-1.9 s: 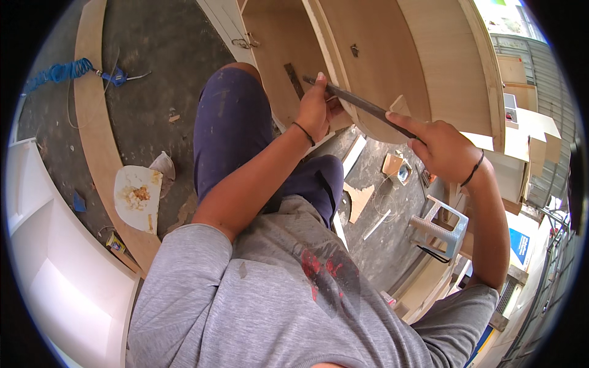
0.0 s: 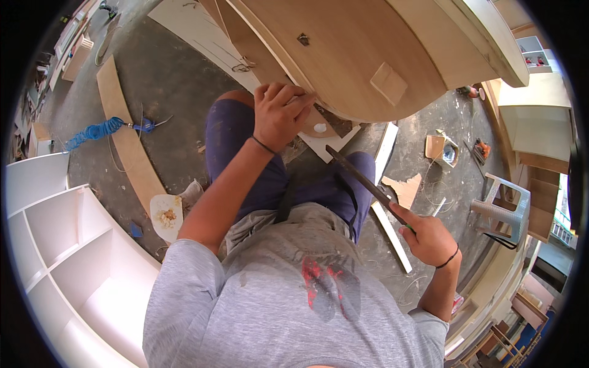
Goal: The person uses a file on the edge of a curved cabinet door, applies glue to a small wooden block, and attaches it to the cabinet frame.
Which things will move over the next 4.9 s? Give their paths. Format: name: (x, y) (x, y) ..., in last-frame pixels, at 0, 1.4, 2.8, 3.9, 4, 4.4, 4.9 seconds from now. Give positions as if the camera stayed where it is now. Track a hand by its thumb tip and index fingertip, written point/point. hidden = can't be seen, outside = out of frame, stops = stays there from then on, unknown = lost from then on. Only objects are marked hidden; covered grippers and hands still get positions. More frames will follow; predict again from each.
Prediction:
long metal file with green-black handle: (371, 188) (384, 192) (309, 85) (304, 80) (301, 89) (319, 98) (319, 93)
left hand: (305, 104)/(313, 98) (304, 133)/(296, 102) (294, 83)/(284, 73) unknown
right hand: (406, 232)/(395, 204) (421, 244)/(413, 215) (346, 103)/(320, 82) (357, 108)/(329, 84) (352, 111)/(327, 88) (349, 117)/(329, 96) (354, 107)/(332, 93)

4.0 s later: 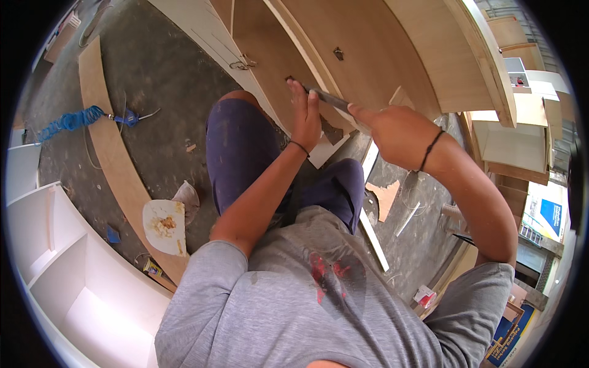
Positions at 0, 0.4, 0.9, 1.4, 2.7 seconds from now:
long metal file with green-black handle: (336, 102) (341, 110) (342, 106) (358, 85) (382, 138)
right hand: (383, 131)/(360, 106) (381, 136)/(360, 113) (387, 128)/(363, 111) (408, 127)/(390, 90) (393, 197)/(397, 187)

